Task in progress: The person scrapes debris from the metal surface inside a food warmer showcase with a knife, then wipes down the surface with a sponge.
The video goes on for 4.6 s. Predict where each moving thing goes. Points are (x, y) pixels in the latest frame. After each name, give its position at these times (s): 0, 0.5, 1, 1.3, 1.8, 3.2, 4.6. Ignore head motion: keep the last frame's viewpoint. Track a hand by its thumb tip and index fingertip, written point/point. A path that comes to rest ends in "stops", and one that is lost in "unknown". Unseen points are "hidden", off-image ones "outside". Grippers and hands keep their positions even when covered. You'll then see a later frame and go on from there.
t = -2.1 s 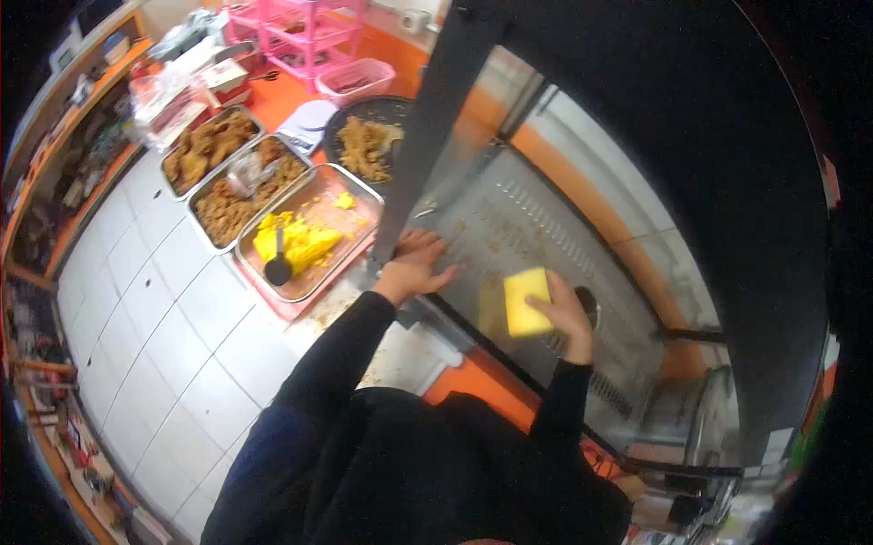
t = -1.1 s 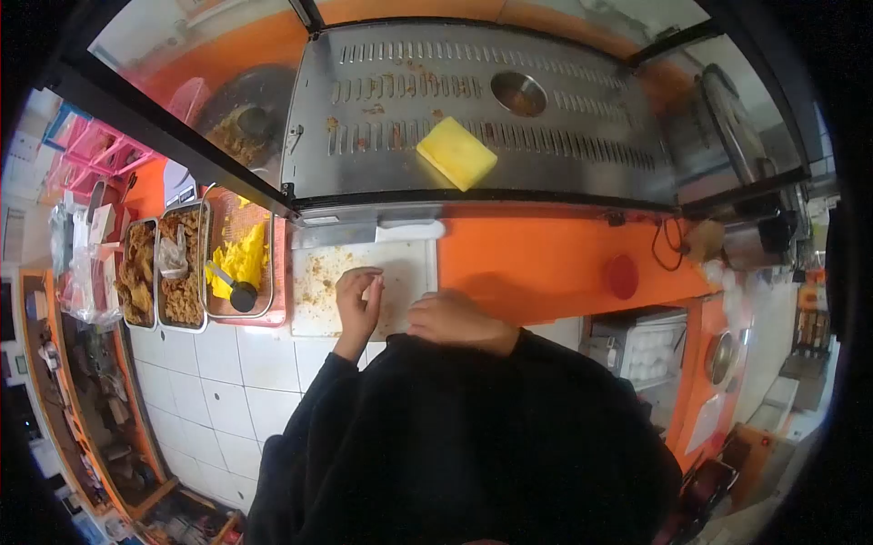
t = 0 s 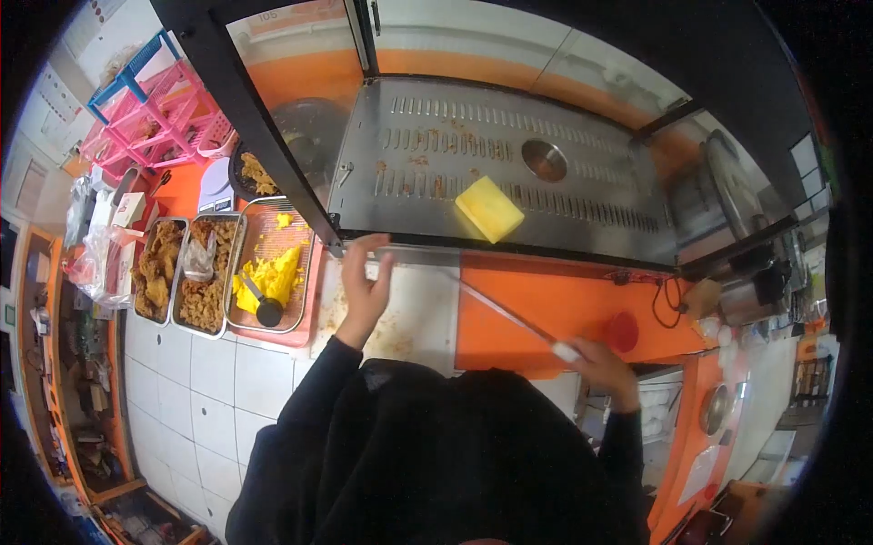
yellow sponge: (488, 208) (492, 197) (371, 170) (357, 168) stops
large knife with white handle: (525, 324) (573, 239) (499, 222) (476, 212) (469, 196) (471, 226) (474, 229)
left hand: (389, 255)/(385, 243) (500, 231)/(505, 212) (372, 194)/(370, 187) (365, 193)/(360, 183) (367, 192)/(362, 187) (361, 194)/(357, 188) (360, 195)/(357, 191)
right hand: (565, 361)/(562, 348) (585, 282)/(586, 251) (514, 276)/(512, 246) (493, 265)/(495, 238) (483, 238)/(487, 213) (488, 274)/(486, 239) (490, 275)/(487, 241)

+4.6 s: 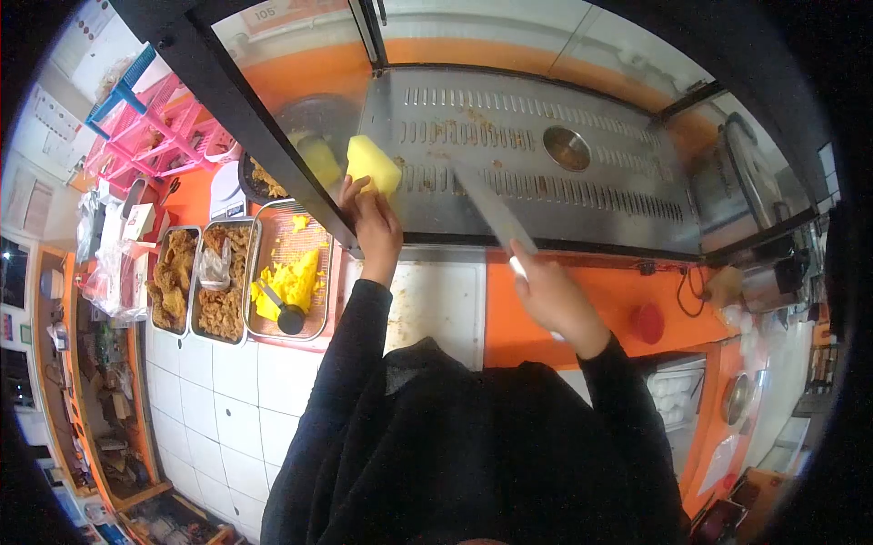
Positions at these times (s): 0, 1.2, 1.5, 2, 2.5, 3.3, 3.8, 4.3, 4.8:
large knife with white handle: (506, 232) (505, 236) (508, 256) (483, 270) (462, 272) (434, 284) (441, 294) (480, 305) (447, 306)
right hand: (521, 276)/(516, 240) (523, 281)/(519, 243) (530, 312)/(527, 271) (498, 328)/(500, 288) (461, 323)/(474, 284) (412, 325)/(435, 294) (423, 341)/(451, 301) (473, 360)/(498, 309) (437, 356)/(455, 308)

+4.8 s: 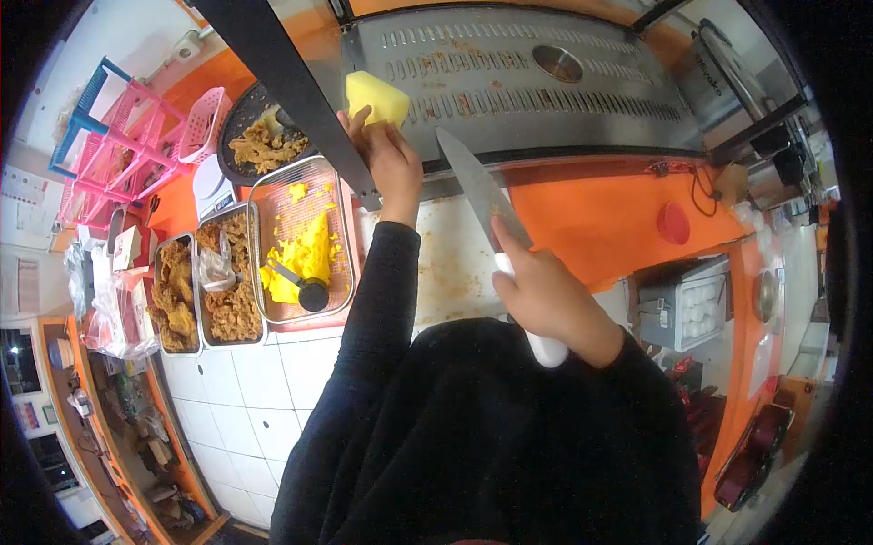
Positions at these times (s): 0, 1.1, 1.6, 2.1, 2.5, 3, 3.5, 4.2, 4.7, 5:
large knife with white handle: (496, 221) (486, 211) (474, 203) (468, 185) (503, 216) (492, 210) (487, 204) (480, 196) (482, 173) (564, 177)
right hand: (501, 279)/(504, 222) (492, 266)/(505, 217) (481, 262)/(494, 207) (466, 233)/(479, 182) (513, 270)/(523, 216) (496, 264)/(506, 208) (492, 260)/(506, 208) (481, 242)/(494, 197) (477, 210)/(494, 169) (566, 225)/(579, 169)

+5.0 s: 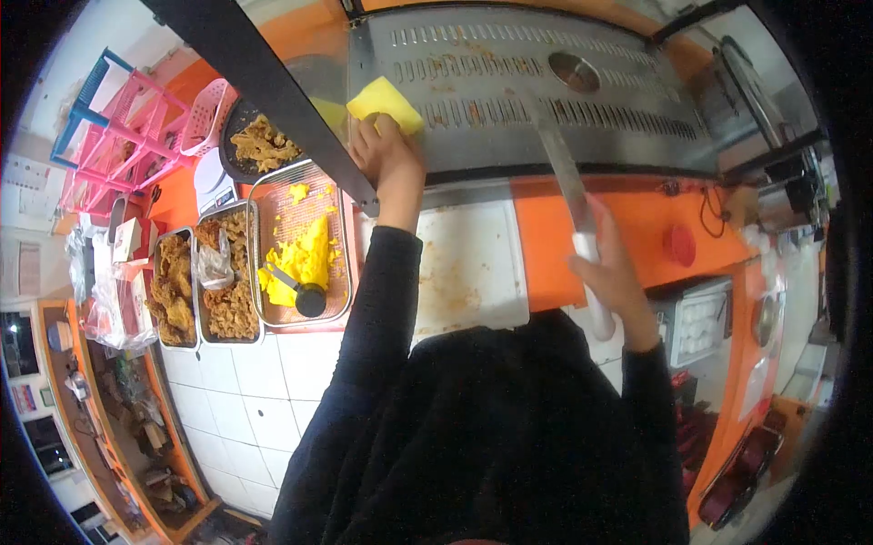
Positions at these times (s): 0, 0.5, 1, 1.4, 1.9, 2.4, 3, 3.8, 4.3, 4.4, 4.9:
large knife with white handle: (573, 202) (566, 187) (566, 204) (557, 220) (494, 240) (460, 237) (443, 230) (438, 223) (441, 232) stops
left hand: (402, 132)/(389, 120) (437, 123)/(434, 120) (438, 117)/(436, 114) (440, 116)/(435, 111) (431, 192)/(435, 176) (419, 197)/(431, 180) (423, 195)/(429, 183) (399, 218)/(392, 190) (382, 231)/(354, 204) (380, 234)/(356, 208) (343, 231)/(320, 209)
right hand: (571, 252)/(589, 194) (577, 249)/(585, 189) (579, 275)/(588, 216) (583, 282)/(577, 232) (494, 307)/(499, 259) (449, 296)/(465, 247) (431, 292)/(452, 239) (425, 289)/(449, 238) stops

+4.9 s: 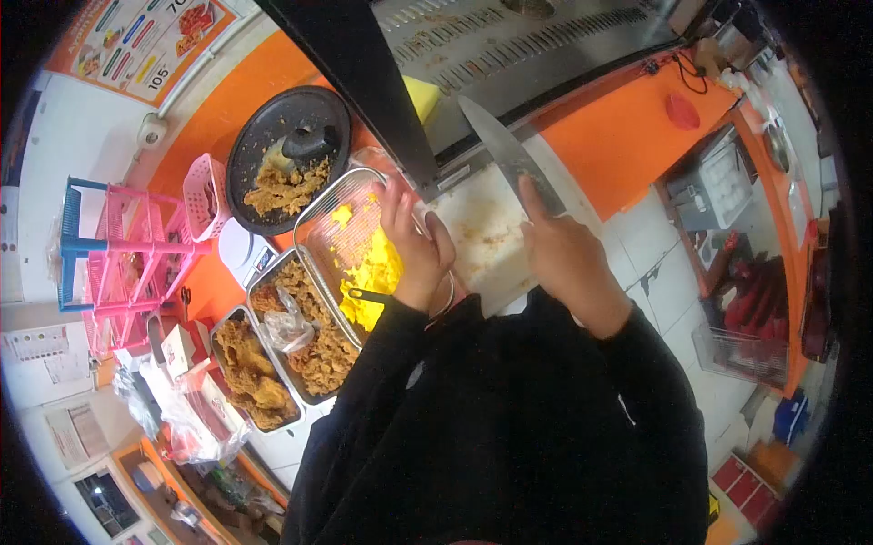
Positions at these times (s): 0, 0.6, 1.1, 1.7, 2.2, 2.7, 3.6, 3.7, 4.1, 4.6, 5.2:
yellow sponge: (420, 97) (420, 97) (420, 97) (400, 83) (399, 82) (395, 86) (526, 18) (552, 25) (560, 81) (553, 46) (505, 149)
large knife with white handle: (520, 172) (522, 134) (564, 134) (568, 120) (567, 101) (568, 101) (478, 109) (475, 105) (474, 102) (480, 109) (524, 81)
left hand: (427, 213)/(408, 192) (428, 199)/(412, 185) (494, 152)/(492, 115) (471, 114)/(454, 82) (465, 113)/(454, 82) (457, 117)/(432, 84) (571, 137)/(586, 102) (586, 148)/(606, 123) (569, 187)/(592, 170) (561, 145)/(581, 117) (506, 222)/(521, 197)
right hand: (530, 230)/(534, 176) (526, 189)/(532, 141) (574, 177)/(566, 130) (586, 162)/(573, 119) (598, 141)/(576, 103) (598, 151)/(577, 102) (518, 169)/(507, 140) (503, 159)/(493, 129) (537, 157)/(519, 125) (525, 142)/(511, 126) (548, 75)/(560, 82)

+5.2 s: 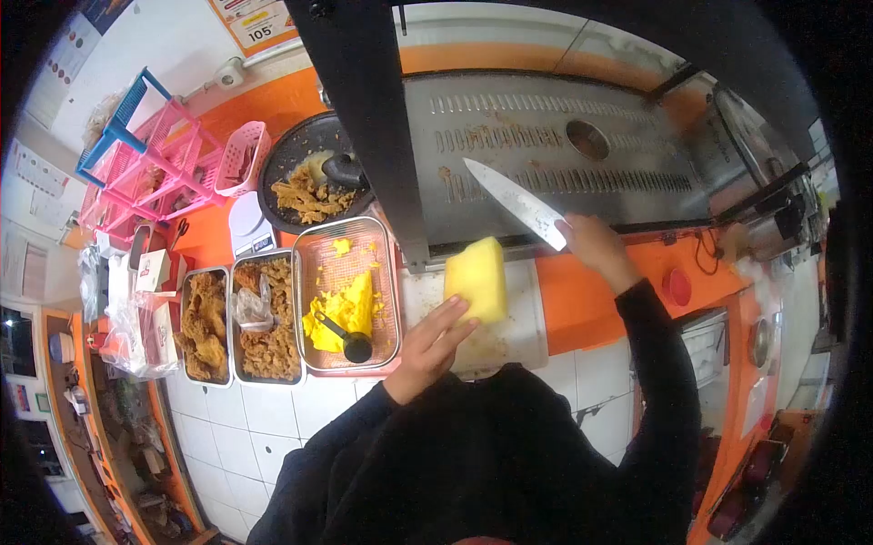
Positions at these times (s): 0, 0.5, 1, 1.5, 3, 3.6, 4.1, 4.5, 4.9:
yellow sponge: (476, 281) (477, 288) (472, 287) (484, 280) (479, 258) (477, 193) (466, 187) stops
large knife with white handle: (537, 218) (533, 217) (518, 226) (510, 229) (584, 227) (569, 238) (595, 219) (595, 208) (585, 162)
left hand: (454, 328)/(473, 318) (453, 337)/(473, 326) (447, 336)/(468, 322) (455, 328)/(480, 315) (450, 307)/(476, 293) (472, 238)/(485, 221) (473, 233)/(484, 199) stops
right hand: (559, 223)/(567, 231) (550, 222)/(559, 227) (534, 229)/(544, 236) (531, 237)/(540, 242) (599, 237)/(601, 251) (588, 249)/(591, 262) (611, 231)/(612, 248) (605, 208)/(607, 226) (593, 163)/(589, 180)

